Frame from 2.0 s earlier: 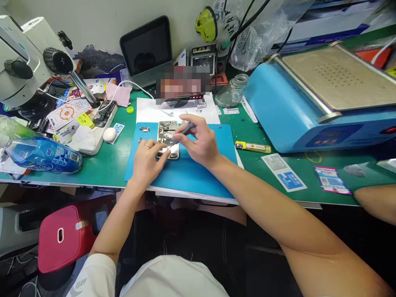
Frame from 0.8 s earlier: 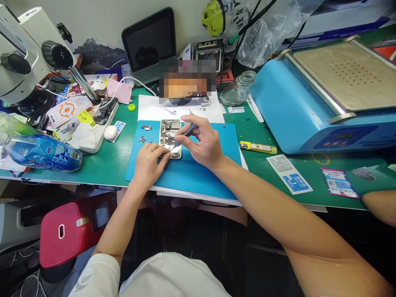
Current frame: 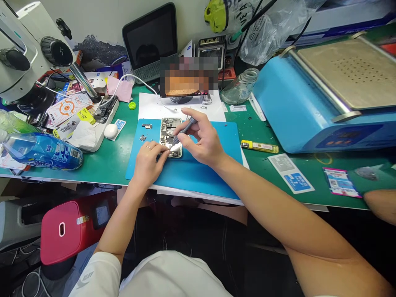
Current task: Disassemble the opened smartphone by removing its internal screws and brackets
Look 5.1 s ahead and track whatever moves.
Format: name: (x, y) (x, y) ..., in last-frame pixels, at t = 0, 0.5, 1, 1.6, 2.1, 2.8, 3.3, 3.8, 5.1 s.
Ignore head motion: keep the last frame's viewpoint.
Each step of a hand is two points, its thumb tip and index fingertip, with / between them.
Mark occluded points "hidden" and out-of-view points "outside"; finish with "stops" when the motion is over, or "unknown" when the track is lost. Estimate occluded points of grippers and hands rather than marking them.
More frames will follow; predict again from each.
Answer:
dark grey precision screwdriver: (183, 132) (183, 132) (182, 132) (177, 134) (175, 137) (171, 138) stops
left hand: (168, 150)/(169, 153) (169, 150)/(169, 150) (168, 148)/(169, 148) (164, 162)/(166, 152) stops
right hand: (177, 136)/(178, 113) (178, 136)/(181, 111) (176, 137)/(180, 112) (172, 142)/(172, 124) (170, 144)/(169, 125) (173, 143)/(162, 129) (173, 142)/(161, 127) (172, 143)/(162, 127) (170, 146)/(161, 130)

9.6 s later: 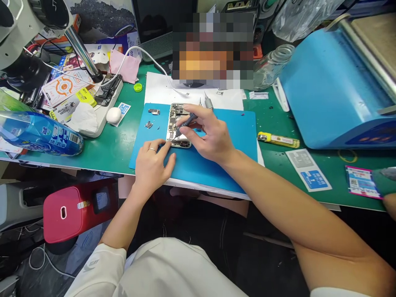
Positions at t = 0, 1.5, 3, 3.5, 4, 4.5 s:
dark grey precision screwdriver: (184, 125) (184, 124) (194, 114) (191, 117) (190, 117) (188, 120)
left hand: (173, 152)/(171, 142) (175, 154)/(171, 140) (173, 139)/(171, 133) (173, 139)/(172, 137) (172, 141)/(171, 142) (171, 142)/(170, 144)
right hand: (181, 131)/(179, 110) (182, 129)/(180, 109) (192, 115)/(196, 86) (188, 118)/(192, 91) (186, 119)/(190, 94) (185, 123)/(185, 97)

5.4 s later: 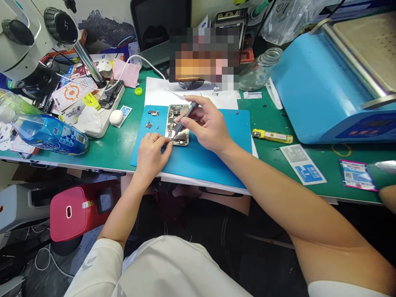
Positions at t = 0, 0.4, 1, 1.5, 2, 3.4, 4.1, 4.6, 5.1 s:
left hand: (170, 141)/(170, 144) (171, 141)/(170, 144) (172, 142)/(171, 141) (171, 141)/(171, 142) (170, 141)/(171, 143) (172, 141)/(171, 143) (172, 144)/(169, 140) (171, 151)/(168, 140) (173, 153)/(169, 141)
right hand: (181, 122)/(180, 99) (180, 123)/(180, 100) (180, 122)/(181, 99) (181, 122)/(182, 99) (181, 122)/(183, 100) (181, 124)/(182, 101) (181, 123)/(184, 100) (177, 125)/(180, 104) (175, 127)/(177, 107)

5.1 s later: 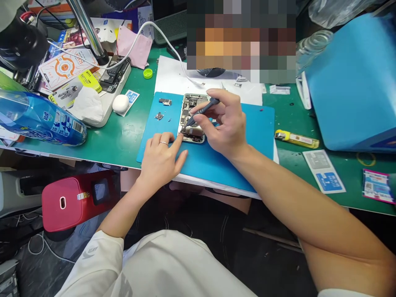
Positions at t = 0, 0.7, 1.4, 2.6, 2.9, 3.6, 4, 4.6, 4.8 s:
dark grey precision screwdriver: (200, 112) (204, 110) (200, 112) (208, 108) (206, 108) stops
left hand: (186, 150)/(181, 135) (186, 149)/(181, 133) (185, 149)/(181, 135) (185, 134)/(182, 133) stops
right hand: (195, 120)/(200, 94) (198, 117)/(203, 89) (195, 118)/(199, 93) (205, 108)/(214, 84) (202, 109)/(210, 87) stops

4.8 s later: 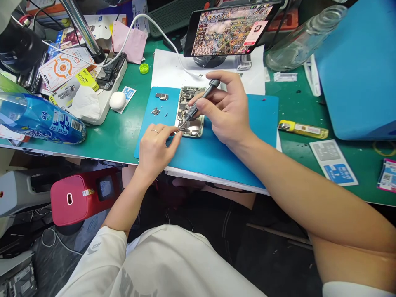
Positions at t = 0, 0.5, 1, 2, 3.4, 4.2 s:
dark grey precision screwdriver: (199, 103) (199, 102) (198, 102) (191, 107) (183, 114) (182, 112)
left hand: (180, 131)/(179, 132) (178, 131)/(177, 131) (179, 142)/(178, 130) stops
right hand: (196, 104)/(203, 80) (196, 103)/(207, 78) (191, 110)/(198, 84) (187, 116)/(191, 89) (184, 118)/(173, 99) (185, 115)/(171, 98)

